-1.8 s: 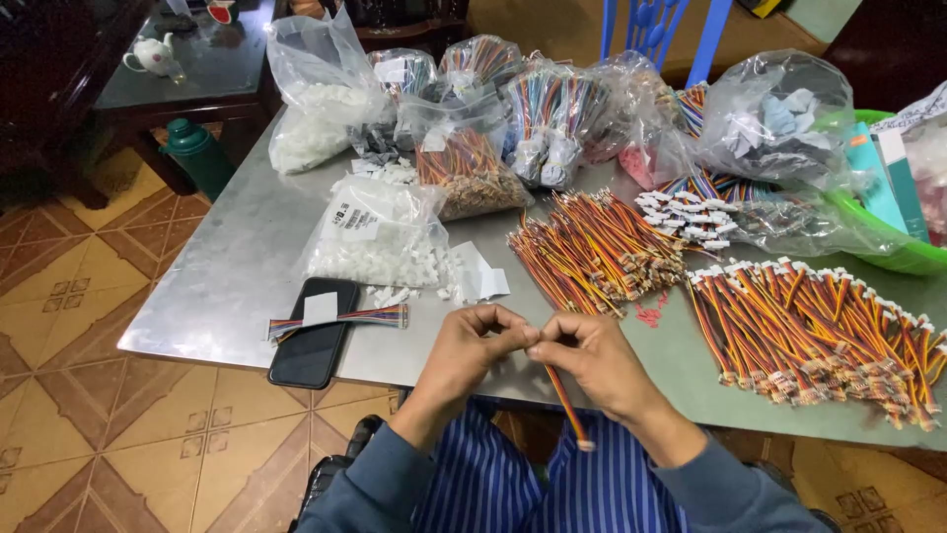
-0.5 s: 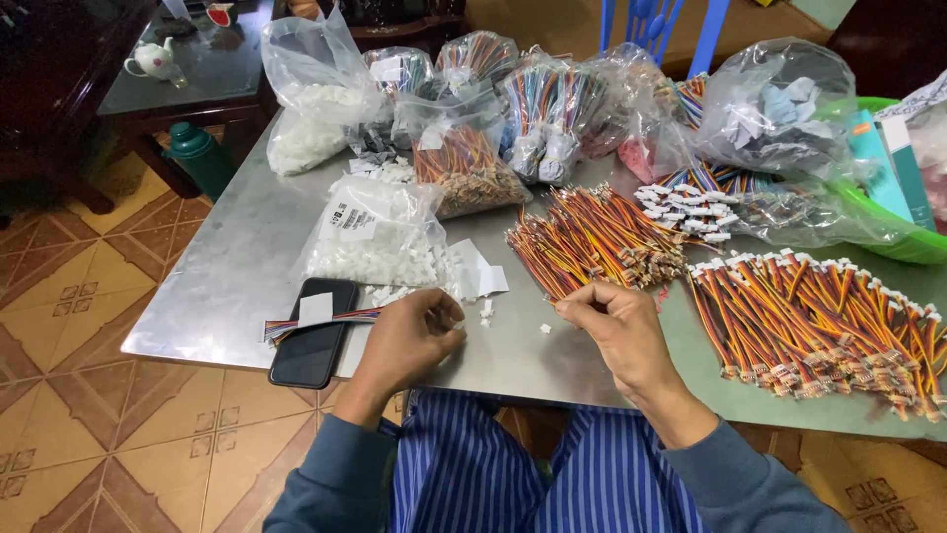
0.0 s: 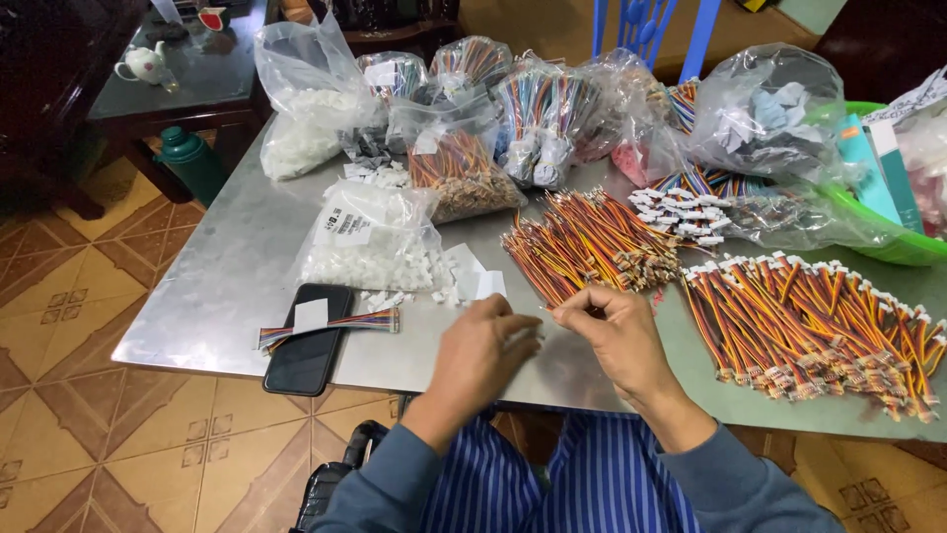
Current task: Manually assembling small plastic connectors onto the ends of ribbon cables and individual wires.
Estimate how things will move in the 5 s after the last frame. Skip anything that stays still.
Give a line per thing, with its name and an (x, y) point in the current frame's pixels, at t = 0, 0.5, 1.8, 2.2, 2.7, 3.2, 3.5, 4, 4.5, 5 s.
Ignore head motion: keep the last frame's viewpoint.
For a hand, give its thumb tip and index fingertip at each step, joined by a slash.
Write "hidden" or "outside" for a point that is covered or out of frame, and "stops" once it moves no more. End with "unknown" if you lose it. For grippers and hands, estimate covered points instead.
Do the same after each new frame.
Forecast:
orange ribbon cable: (553, 311) (569, 309) (585, 349) (540, 317) (546, 312) (541, 318) stops
small white plastic connector: (540, 333) hidden (526, 311) (528, 314) (532, 314) (530, 315) (532, 317) stops
left hand: (534, 345)/(538, 329) (546, 347)/(542, 326) (525, 312)/(529, 306) (525, 321)/(530, 312) (525, 311)/(526, 304) (528, 312)/(532, 307) (530, 315)/(535, 308) (538, 327)/(544, 313) stops
right hand: (548, 312)/(549, 314) (562, 304)/(563, 306) (551, 318)/(547, 321) (545, 320)/(544, 320) (552, 319)/(548, 320) (547, 325)/(543, 326) (548, 325)/(545, 329) (557, 331)/(550, 338) (549, 327)/(541, 332) (548, 323)/(544, 332)

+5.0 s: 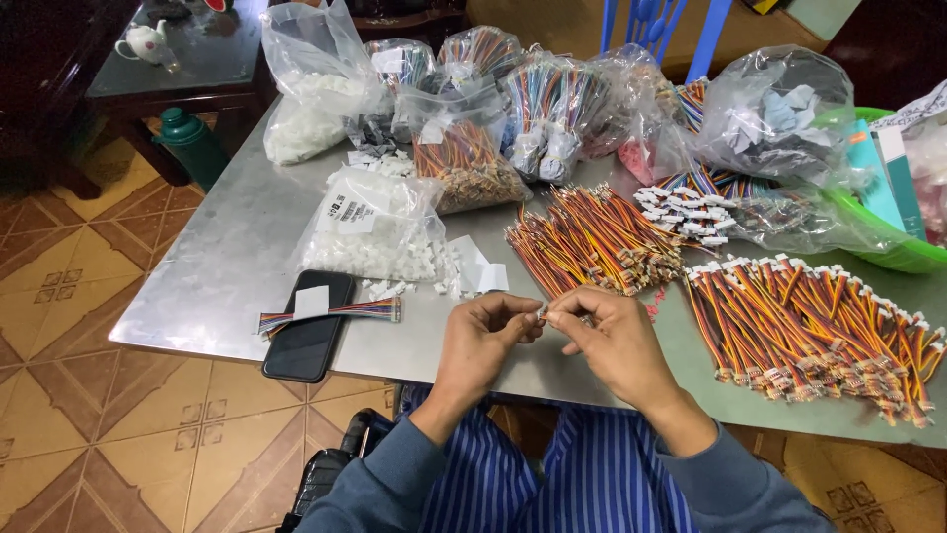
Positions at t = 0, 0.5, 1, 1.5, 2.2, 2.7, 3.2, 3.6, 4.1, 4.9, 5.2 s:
orange ribbon cable: (546, 317) (541, 315) (540, 317) (543, 324) (543, 325) (547, 320) (585, 371) (541, 324) stops

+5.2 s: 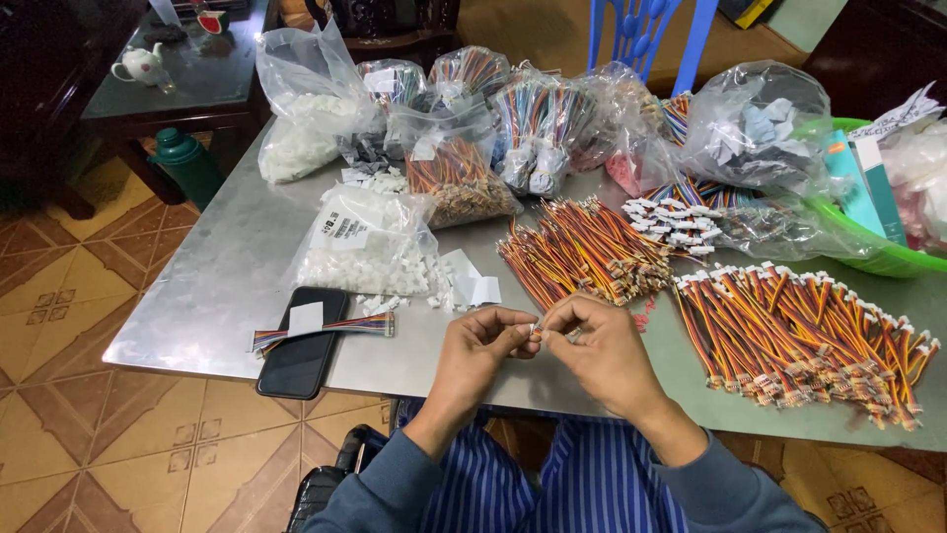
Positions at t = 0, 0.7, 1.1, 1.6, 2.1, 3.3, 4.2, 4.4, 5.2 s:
orange ribbon cable: (537, 335) (537, 333) (569, 381) (576, 386) (536, 333) (540, 333) (585, 386) (536, 337) (543, 334)

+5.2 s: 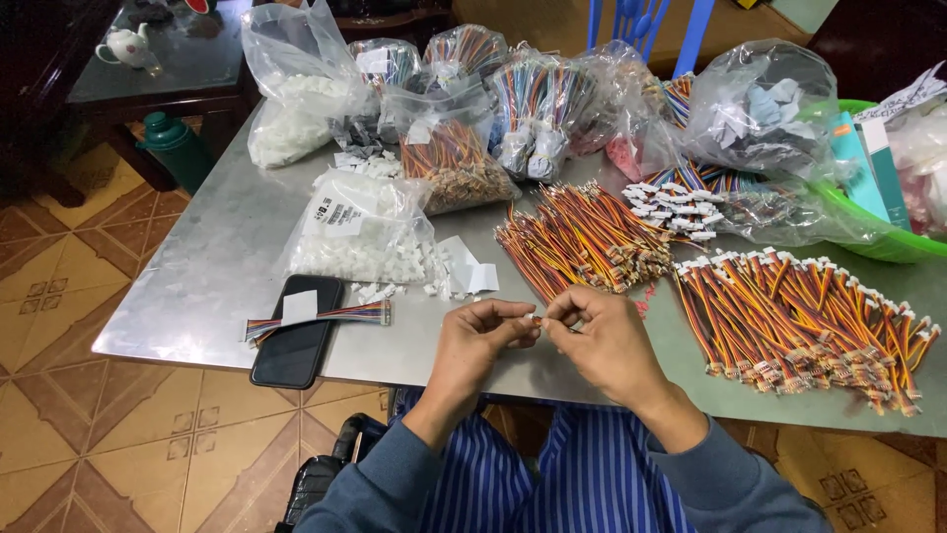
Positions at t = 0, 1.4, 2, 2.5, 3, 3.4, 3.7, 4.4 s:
orange ribbon cable: (540, 323) (538, 318) (538, 320) (581, 368) (531, 321) stops

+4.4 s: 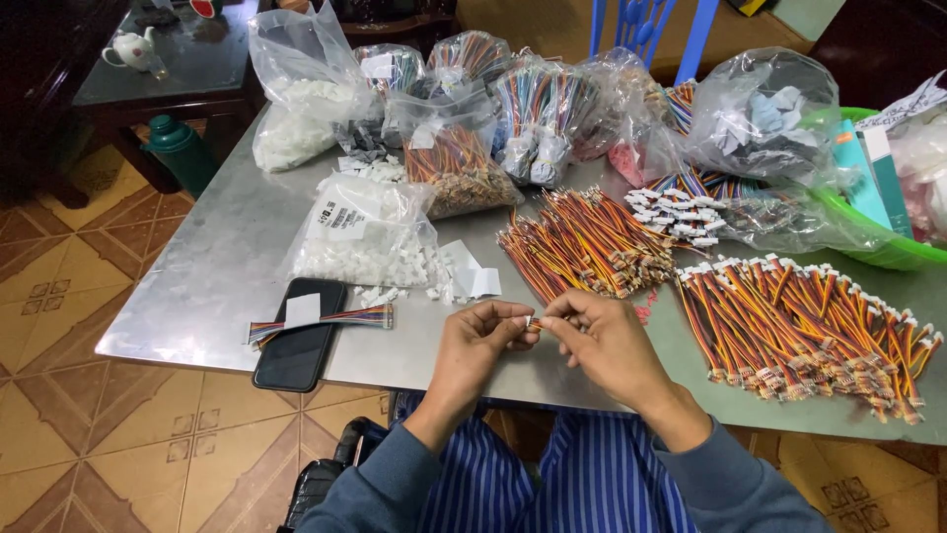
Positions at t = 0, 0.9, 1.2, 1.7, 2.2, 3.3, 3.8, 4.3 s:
orange ribbon cable: (539, 324) (531, 325) (531, 324) (535, 321) (535, 318) (535, 311) (540, 317) (564, 332)
right hand: (551, 321)/(540, 321) (539, 328)/(534, 327) (538, 327)/(536, 320) (544, 319)/(539, 318) (543, 318)/(542, 316) (544, 318)/(543, 314) (546, 316)/(555, 289) (546, 316)/(550, 291)

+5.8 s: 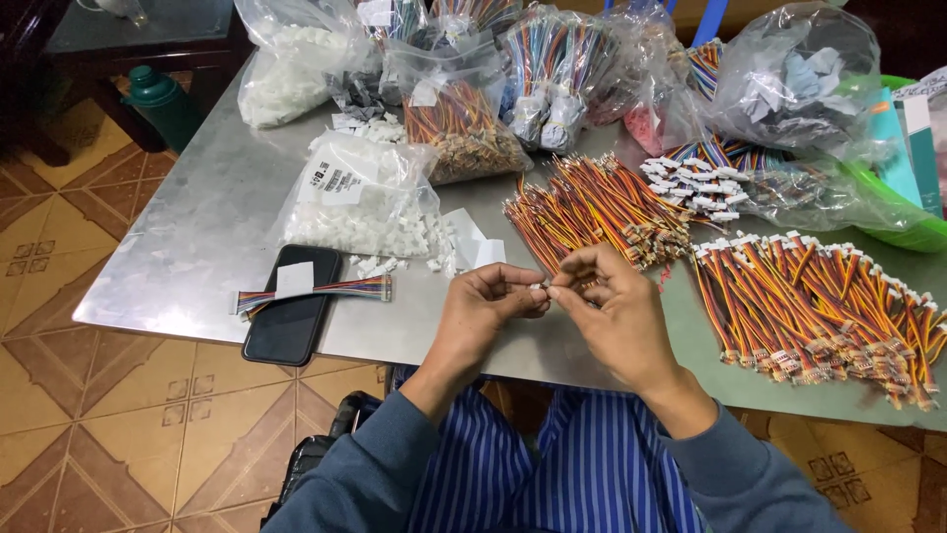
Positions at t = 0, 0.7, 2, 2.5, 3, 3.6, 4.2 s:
orange ribbon cable: (549, 287) (548, 292) (550, 303) (576, 323) (551, 304) (754, 282) hidden
left hand: (549, 296)/(542, 278) (533, 288)/(543, 275) (534, 292)/(544, 281) (534, 297)/(544, 287) (532, 292)/(540, 283) (590, 320)/(579, 273) (527, 307)/(525, 297)
right hand: (552, 290)/(559, 267) (551, 292)/(545, 292) (559, 303)/(551, 308) (556, 305)/(552, 305) (558, 315)/(555, 314) (744, 257)/(754, 271) (541, 303)/(527, 301)

